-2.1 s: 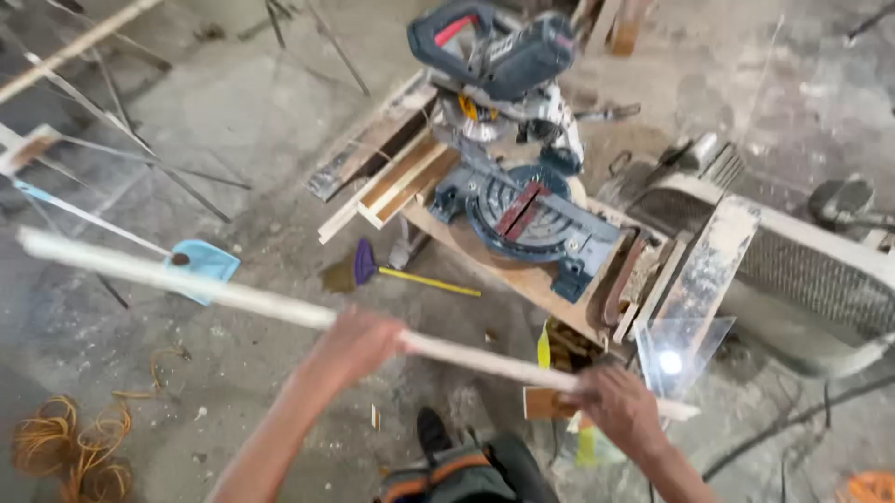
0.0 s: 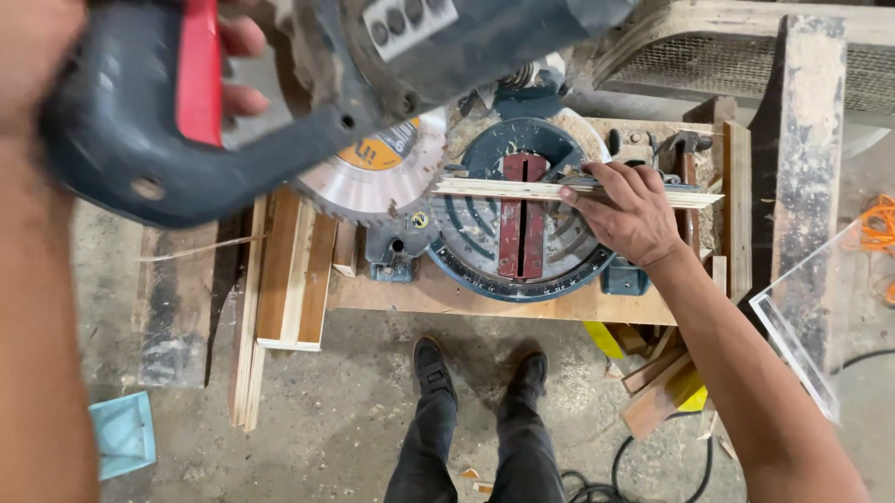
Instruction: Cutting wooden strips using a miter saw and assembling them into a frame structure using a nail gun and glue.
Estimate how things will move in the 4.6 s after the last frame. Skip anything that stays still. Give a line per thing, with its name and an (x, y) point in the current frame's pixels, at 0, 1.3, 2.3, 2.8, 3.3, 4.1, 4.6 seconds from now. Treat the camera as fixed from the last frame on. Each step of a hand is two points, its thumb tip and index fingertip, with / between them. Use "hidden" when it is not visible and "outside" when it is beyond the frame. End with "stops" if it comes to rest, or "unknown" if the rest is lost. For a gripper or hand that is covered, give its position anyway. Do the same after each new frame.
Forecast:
long plywood strip: (489, 189) (232, 185) stops
blue Bosch miter saw: (406, 105) (490, 236) (496, 235) stops
left hand: (115, 10)/(151, 4) (411, 298)/(400, 257) (414, 299)/(402, 258) (415, 299)/(402, 256) (416, 301)/(401, 256) (414, 304)/(405, 261) (412, 302)/(415, 281)

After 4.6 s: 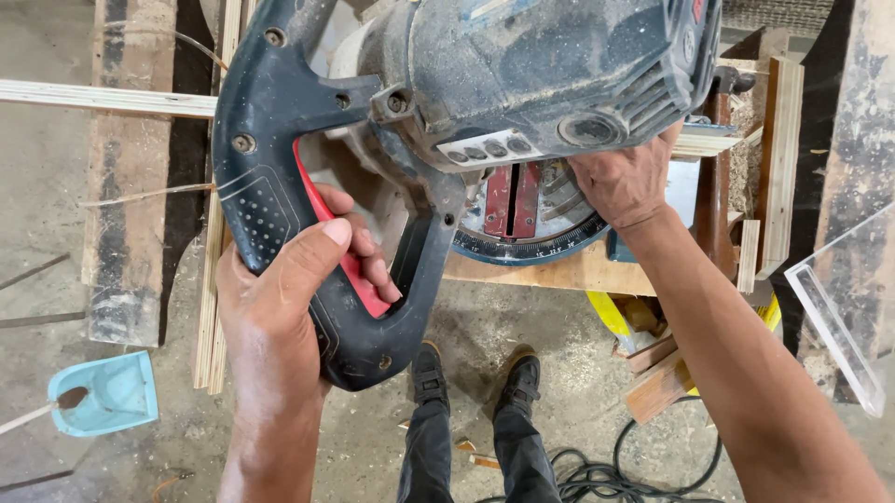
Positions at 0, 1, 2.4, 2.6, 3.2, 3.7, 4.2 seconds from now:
long plywood strip: (161, 102) (151, 101) (173, 103) (174, 103) (178, 103) (182, 104) (195, 105)
blue Bosch miter saw: (450, 137) (439, 130) (455, 145) (454, 144) (456, 145) (454, 148) (461, 154)
left hand: (332, 228)/(344, 204) (317, 217)/(323, 193) (344, 233)/(345, 213) (347, 233)/(345, 213) (350, 234)/(348, 218) (353, 235)/(354, 221) (364, 242)/(363, 228)
right hand: (571, 147)/(563, 130) (574, 146)/(565, 140) (579, 149)/(578, 130) (581, 150)/(582, 133) (578, 152)/(578, 132) (579, 152)/(575, 138) (577, 152)/(576, 140)

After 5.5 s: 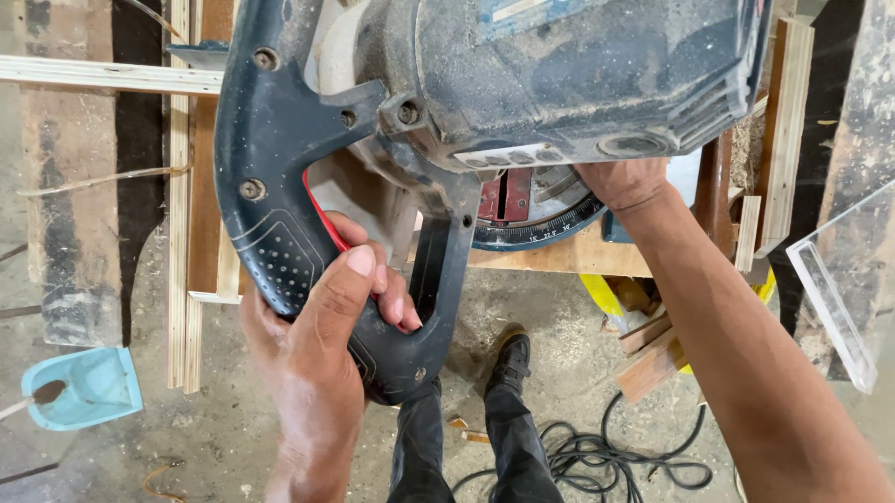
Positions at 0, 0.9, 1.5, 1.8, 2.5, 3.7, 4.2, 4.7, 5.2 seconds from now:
long plywood strip: (165, 80) (179, 82) (192, 81) (197, 81) (206, 83) (153, 77) (70, 75) (80, 74) (92, 75)
blue Bosch miter saw: (461, 144) (473, 152) (477, 156) (479, 157) (488, 162) (458, 143) (419, 121) (424, 127) (429, 132)
left hand: (359, 252)/(357, 236) (377, 259)/(380, 249) (388, 263)/(389, 250) (392, 263)/(390, 249) (405, 266)/(401, 254) (348, 246)/(347, 226) (263, 209)/(273, 186) (276, 217)/(286, 193) (291, 229)/(291, 202)
right hand: (575, 125)/(576, 114) (573, 128)/(571, 107) (574, 135)/(573, 118) (564, 139)/(564, 126) (573, 134)/(571, 114) (568, 135)/(574, 133) (566, 118)/(540, 105) (562, 120)/(539, 104) (569, 122)/(550, 115)

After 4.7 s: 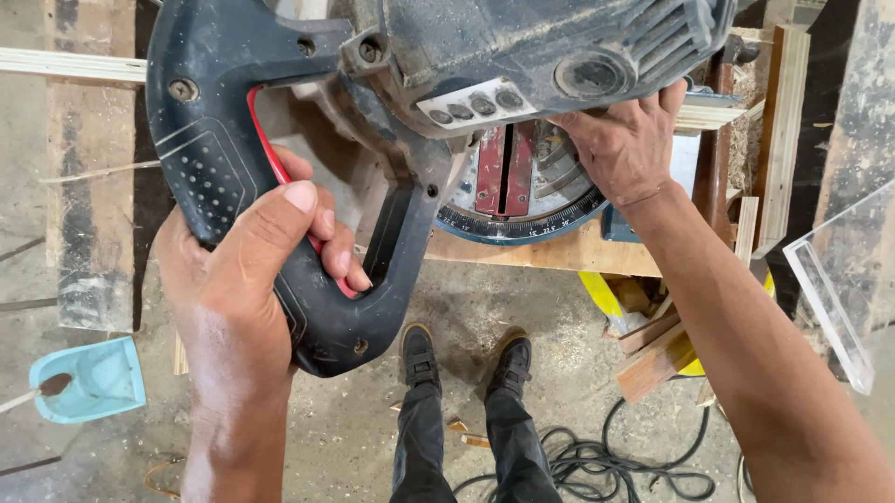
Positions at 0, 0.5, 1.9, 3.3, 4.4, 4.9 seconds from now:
long plywood strip: (109, 67) (120, 69) (139, 72) (224, 78) outside outside
blue Bosch miter saw: (431, 112) (435, 120) (444, 126) (484, 145) (401, 51) (416, 5)
short mitered wood piece: hidden hidden hidden hidden (745, 328) outside
left hand: (293, 190)/(302, 170) (307, 203)/(306, 180) (324, 213)/(324, 192) (452, 263)/(439, 237) (117, 46)/(157, 20) (119, 109)/(154, 96)
right hand: (564, 120)/(541, 103) (570, 122)/(551, 115) (576, 127)/(571, 99) (569, 152)/(567, 128) (683, 368)/(695, 343) outside

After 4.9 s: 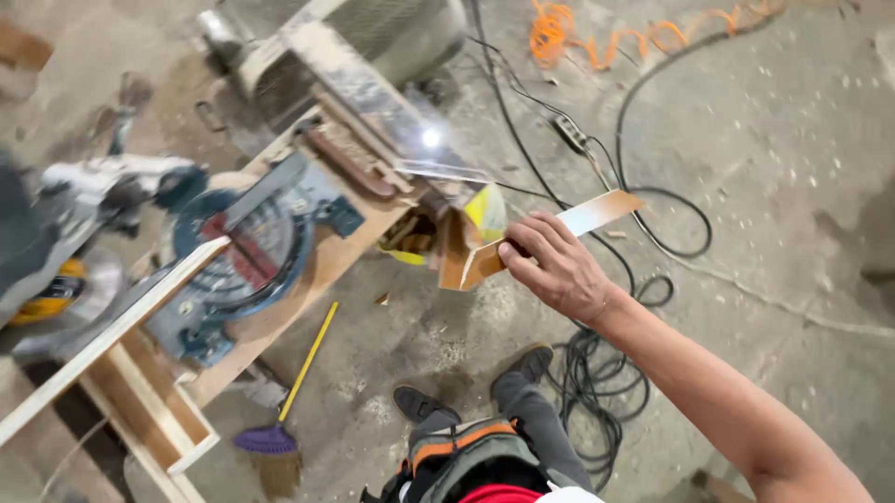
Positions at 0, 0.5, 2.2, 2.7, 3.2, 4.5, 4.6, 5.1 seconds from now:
short mitered wood piece: (557, 232) (787, 360) outside outside outside outside outside outside
left hand: (29, 390)/(42, 375) (573, 288)/(564, 279) unknown
right hand: (514, 265)/(504, 249) (746, 350)/(761, 331) outside outside outside outside outside outside

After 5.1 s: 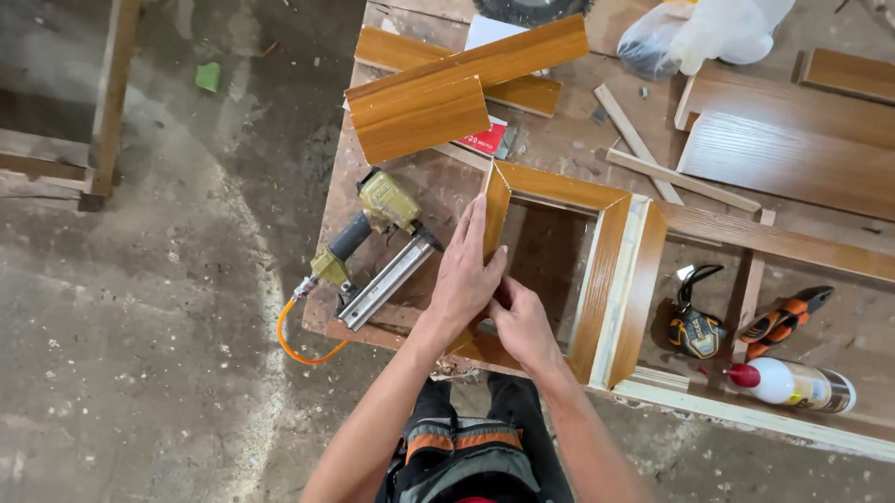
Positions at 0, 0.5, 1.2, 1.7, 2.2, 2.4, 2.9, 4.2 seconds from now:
right hand: (483, 298)/(477, 288) (485, 297)/(480, 287) (486, 295)/(482, 283) (486, 293)/(481, 285) (469, 330)/(474, 312) (467, 329)/(472, 314) (470, 321)/(472, 311) (460, 334)/(473, 316)

